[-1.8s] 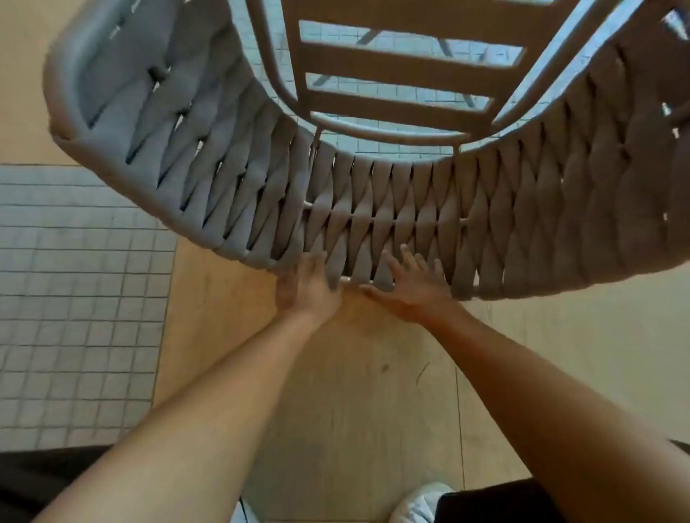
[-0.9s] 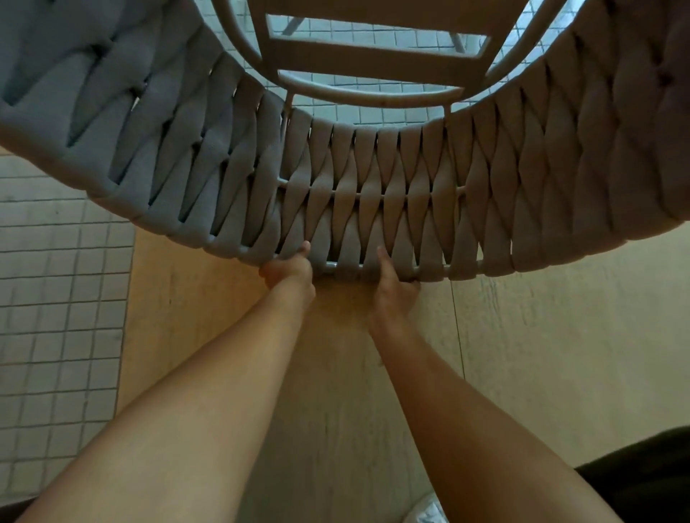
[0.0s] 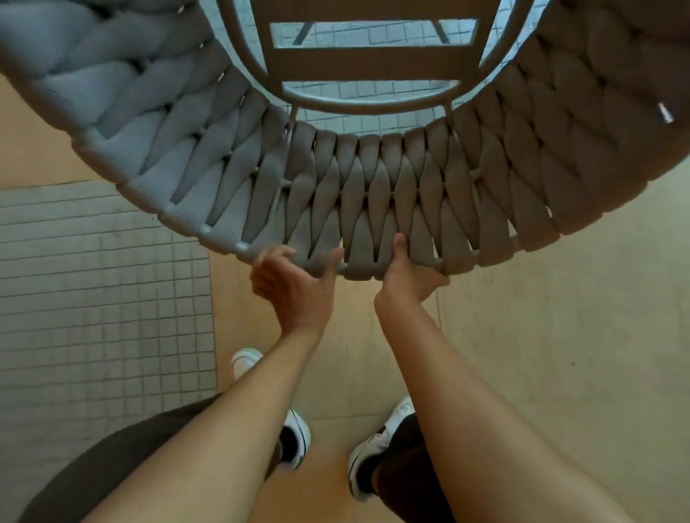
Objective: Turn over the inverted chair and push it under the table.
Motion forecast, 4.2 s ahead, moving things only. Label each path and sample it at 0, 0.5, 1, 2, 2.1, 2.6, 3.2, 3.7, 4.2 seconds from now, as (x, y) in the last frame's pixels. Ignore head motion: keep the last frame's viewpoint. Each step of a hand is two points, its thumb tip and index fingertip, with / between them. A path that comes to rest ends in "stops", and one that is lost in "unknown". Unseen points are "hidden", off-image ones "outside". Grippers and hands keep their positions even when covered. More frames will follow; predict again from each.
woven chair with bare slatted seat: (370, 108) (362, 59) outside outside outside outside outside outside outside
left hand: (347, 255)/(291, 249) (300, 329)/(331, 245) (202, 225)/(273, 147) outside outside outside outside outside outside
right hand: (396, 231)/(434, 259) (394, 283)/(454, 314) (245, 265)/(324, 88) outside outside outside outside outside outside

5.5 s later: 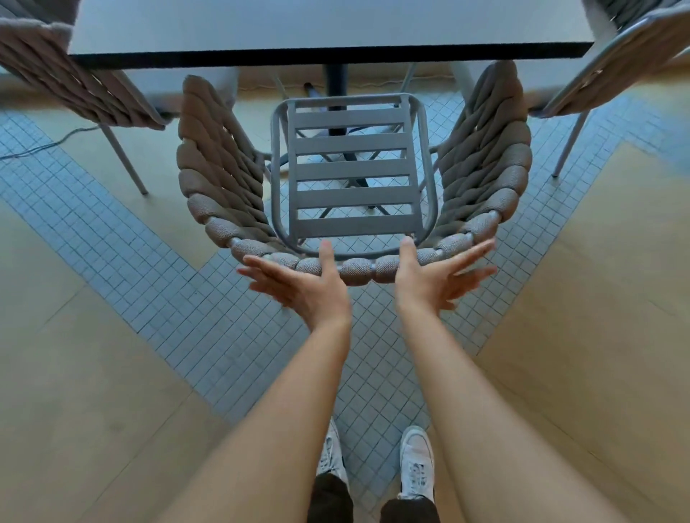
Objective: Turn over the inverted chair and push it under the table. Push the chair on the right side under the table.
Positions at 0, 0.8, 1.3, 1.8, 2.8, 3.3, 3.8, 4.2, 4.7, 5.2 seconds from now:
woven chair with bare slatted seat: (354, 190) (349, 189) (455, 156) stops
left hand: (325, 240)/(249, 262) (314, 247)/(259, 267) (374, 339)/(340, 309) (569, 334)/(516, 272) outside outside outside outside outside outside
right hand: (404, 238)/(488, 239) (389, 249)/(428, 260) (412, 326)/(464, 268) (633, 372)/(677, 286) outside outside outside outside outside outside

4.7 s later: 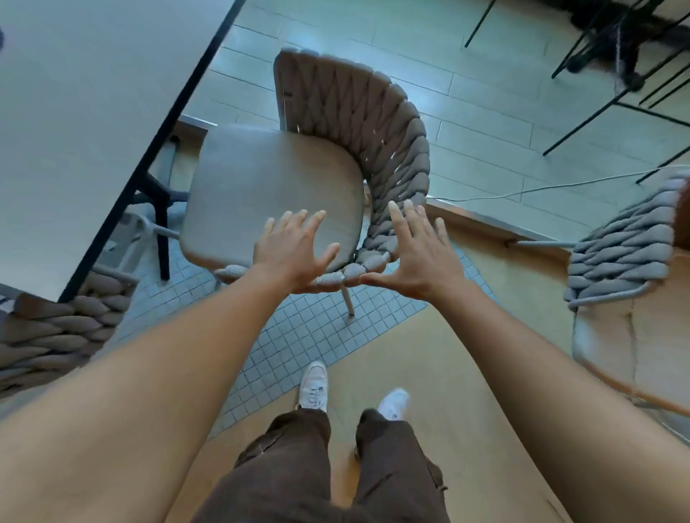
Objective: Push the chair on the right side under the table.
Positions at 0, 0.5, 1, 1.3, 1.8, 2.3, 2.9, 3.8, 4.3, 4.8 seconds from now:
woven chair with grey cushion: (307, 183) (307, 183) (307, 183) (311, 191) (322, 195) (300, 192) (292, 192) (279, 194) (279, 202) (284, 197)
left hand: (335, 244)/(318, 210) (366, 244)/(343, 222) (404, 258)/(372, 241) (399, 259)/(374, 263) (400, 271)/(379, 270) (358, 276)/(341, 275) (389, 238)/(362, 225) (381, 221)/(367, 217) (376, 238)/(362, 234) (379, 227)/(364, 221)
right hand: (358, 276)/(395, 201) (402, 263)/(391, 188) (419, 247)/(379, 205) (414, 235)/(411, 220) (418, 246)/(413, 234) (380, 251)/(386, 238) (397, 214)/(384, 202) (388, 199)/(386, 184) (383, 217)/(379, 202) (389, 202)/(385, 192)

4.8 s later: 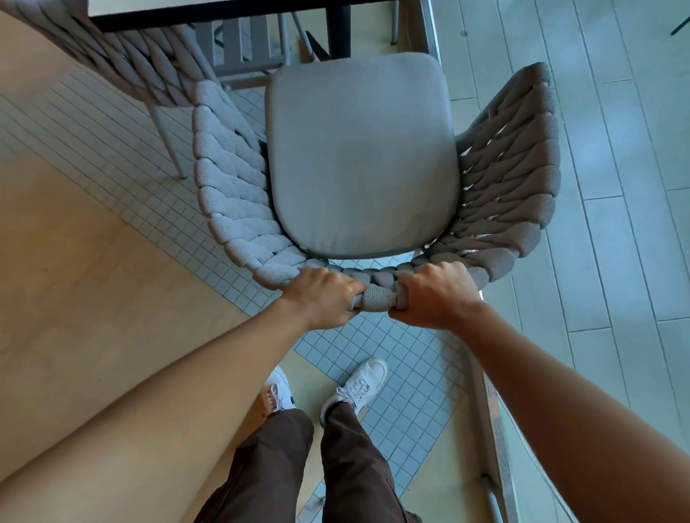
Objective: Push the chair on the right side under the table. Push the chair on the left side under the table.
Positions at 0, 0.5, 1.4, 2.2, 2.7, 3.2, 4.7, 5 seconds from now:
left hand: (357, 304)/(360, 282) (375, 315)/(353, 284) (333, 236)/(327, 204) outside outside outside outside outside
right hand: (393, 302)/(411, 291) (406, 309)/(431, 284) (364, 242)/(392, 203) outside/(24, 41) outside outside outside outside

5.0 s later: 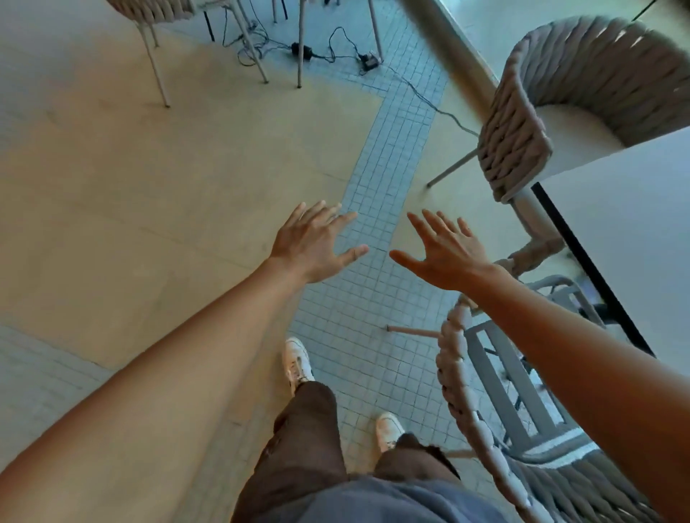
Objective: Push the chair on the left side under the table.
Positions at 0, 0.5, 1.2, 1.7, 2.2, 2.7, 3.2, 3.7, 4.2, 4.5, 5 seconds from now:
woven chair with grey cushion: (566, 119) (566, 119) (566, 119) (566, 119) (566, 119) (566, 119) (576, 114) (572, 125) stops
left hand: (364, 246)/(351, 208) (352, 143)/(355, 118) (422, 44)/(428, 32) outside outside (512, 35)/(547, 41) (532, 44)/(533, 52) (530, 55)/(532, 62) (533, 50)/(543, 63) (542, 56)/(549, 66) (542, 54)/(547, 68)
right hand: (393, 250)/(413, 209) (385, 168)/(422, 144) (458, 64)/(491, 59) (483, 27)/(518, 36) (499, 27)/(535, 40) (505, 49)/(536, 68) (504, 57)/(511, 62) (506, 66)/(513, 73) (526, 53)/(526, 72) (525, 62)/(527, 73) (520, 62)/(525, 70)

